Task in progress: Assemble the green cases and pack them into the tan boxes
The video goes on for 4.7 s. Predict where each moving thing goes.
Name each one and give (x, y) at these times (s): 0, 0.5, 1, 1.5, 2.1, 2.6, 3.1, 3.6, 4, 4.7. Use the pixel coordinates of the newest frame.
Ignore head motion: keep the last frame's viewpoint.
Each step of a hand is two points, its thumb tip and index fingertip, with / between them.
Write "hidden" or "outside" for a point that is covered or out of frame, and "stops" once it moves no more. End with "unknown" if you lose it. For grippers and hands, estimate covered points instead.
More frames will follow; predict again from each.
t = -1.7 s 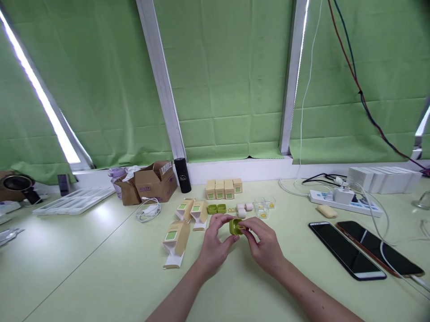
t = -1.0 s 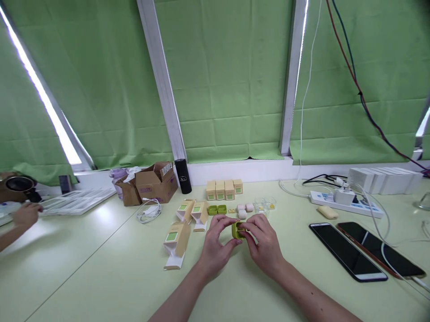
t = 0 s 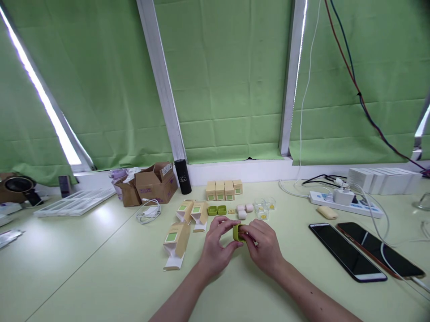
green case shell with cream loop: (237, 233) (237, 232) (236, 230) (242, 225) (239, 230) stops
left hand: (240, 241)/(239, 224) (239, 240)/(239, 225) (238, 237)/(235, 222) (230, 227)/(231, 225) (236, 229)/(233, 232) (235, 230)/(232, 235) stops
right hand: (245, 231)/(240, 235) (245, 232)/(240, 234) (246, 237)/(238, 219) (248, 231)/(243, 217) (246, 235)/(240, 222) stops

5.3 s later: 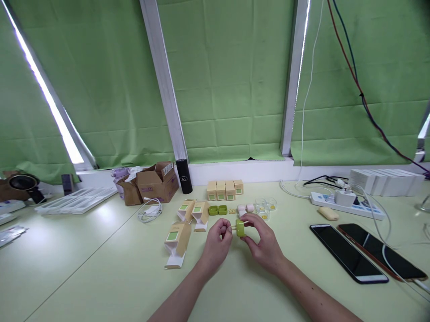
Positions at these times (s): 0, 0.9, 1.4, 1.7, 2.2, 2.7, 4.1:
left hand: (233, 229)/(230, 232) (237, 236)/(237, 220) stops
right hand: (245, 235)/(240, 221) (248, 234)/(240, 216) (248, 234)/(240, 226) (247, 234)/(237, 227) (248, 234)/(236, 226) (247, 233)/(237, 229) (246, 225)/(240, 223)

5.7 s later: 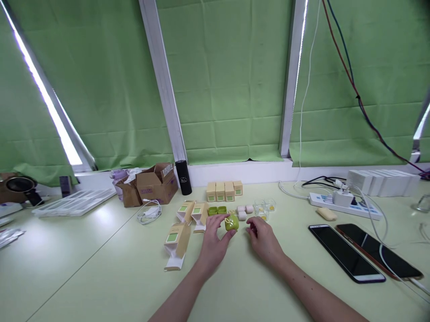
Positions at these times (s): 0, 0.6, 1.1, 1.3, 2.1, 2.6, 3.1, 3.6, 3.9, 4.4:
green case shell with cream loop: (232, 223) (226, 218) (222, 216) (222, 216) (222, 217) (227, 219) (230, 221) (231, 224) (232, 226) (233, 227)
small white insert block: (242, 216) (240, 213) (240, 213) (241, 211) (243, 218) (244, 220) (241, 220) (240, 224) stops
left hand: (231, 230)/(230, 216) (226, 223)/(225, 214) (221, 223)/(222, 214) (220, 223)/(222, 213) (222, 224)/(220, 210) (226, 227)/(224, 211) (232, 229)/(228, 214) (234, 233)/(230, 217) (233, 235)/(231, 219) (232, 237)/(230, 223)
right hand: (251, 228)/(246, 226) (250, 223)/(241, 216) (251, 223)/(242, 216) (243, 216)/(243, 211) (246, 222)/(243, 215) (239, 222)/(239, 217) (241, 221)/(239, 217) (238, 224)/(235, 223) stops

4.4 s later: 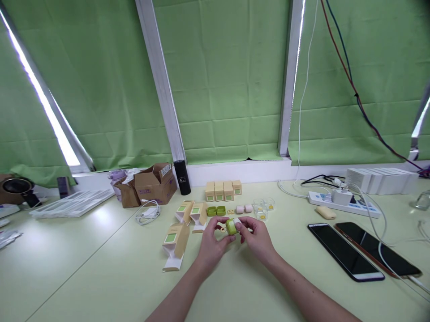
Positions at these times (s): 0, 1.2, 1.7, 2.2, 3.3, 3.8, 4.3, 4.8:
left hand: (231, 236)/(228, 222) (231, 237)/(230, 221) (232, 236)/(229, 222) (224, 222)/(229, 220) (232, 228)/(233, 215) stops
right hand: (236, 222)/(233, 224) (236, 223)/(233, 224) (234, 224)/(231, 224) (235, 228)/(233, 227) (237, 232)/(229, 222) stops

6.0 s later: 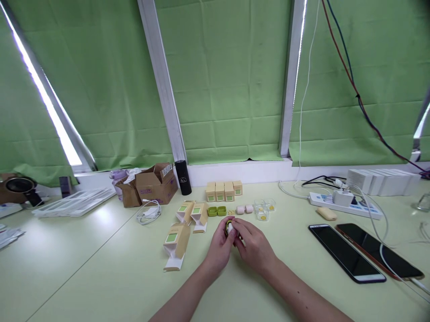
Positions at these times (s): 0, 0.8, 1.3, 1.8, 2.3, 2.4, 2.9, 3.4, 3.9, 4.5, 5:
green case shell with cream loop: (228, 228) (229, 225) (232, 224) (234, 224) (232, 226) (231, 225) (224, 219) (217, 216) stops
small white insert block: (230, 229) (231, 227) (237, 218) (238, 218) (234, 221) (233, 221) (229, 223) (222, 218) stops
clear plastic cover with yellow sticker: (262, 215) (262, 215) (262, 215) (262, 215) (262, 215) (262, 215) (262, 215) (263, 215) (263, 216) (251, 215) (239, 223)
left hand: (236, 227)/(236, 217) (232, 225)/(232, 216) (228, 223)/(229, 216) (230, 232)/(231, 217) (233, 233)/(232, 217) (234, 231)/(231, 217) (228, 220)/(228, 224) (216, 215)/(222, 222) stops
right hand: (239, 234)/(229, 223) (238, 233)/(233, 217) (238, 225)/(237, 215) (242, 217)/(237, 220) (239, 221)/(238, 230) (240, 220)/(239, 230) (243, 219)/(243, 222) (268, 218)/(267, 210) (265, 220)/(263, 219) (258, 211)/(254, 206) (243, 221)/(244, 210)

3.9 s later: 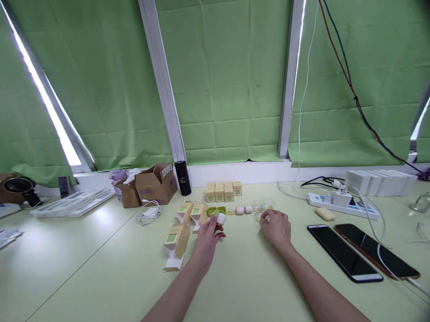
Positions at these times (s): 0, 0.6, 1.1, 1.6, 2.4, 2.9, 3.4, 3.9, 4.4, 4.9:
green case shell with cream loop: (217, 216) (216, 217) (217, 217) (221, 219) (226, 221) (228, 222) (229, 225) (232, 222) (234, 221) (235, 220)
small white insert block: (222, 218) (221, 219) (222, 219) (224, 221) (230, 227) (231, 229) (233, 232) (235, 230) (237, 227) (239, 225)
clear plastic cover with yellow sticker: (263, 216) (250, 215) (239, 223) (233, 234) (232, 230) (232, 232) (232, 234) (233, 231) (235, 230) (239, 227)
left hand: (215, 214)/(221, 223) (214, 214)/(220, 222) (214, 215)/(221, 222) (219, 218)/(223, 223) (226, 222)/(227, 226) (228, 224)/(230, 226) (232, 227)/(232, 226) (233, 228)/(228, 217) (234, 234)/(230, 218) (235, 233)/(227, 216)
right hand: (264, 221)/(262, 219) (257, 211)/(254, 206) (243, 222)/(243, 210) (230, 239)/(235, 218) (233, 232)/(237, 217) (233, 232)/(235, 218) (233, 236)/(234, 219) (235, 229)/(236, 216) (238, 225)/(237, 217) (244, 220)/(238, 215)

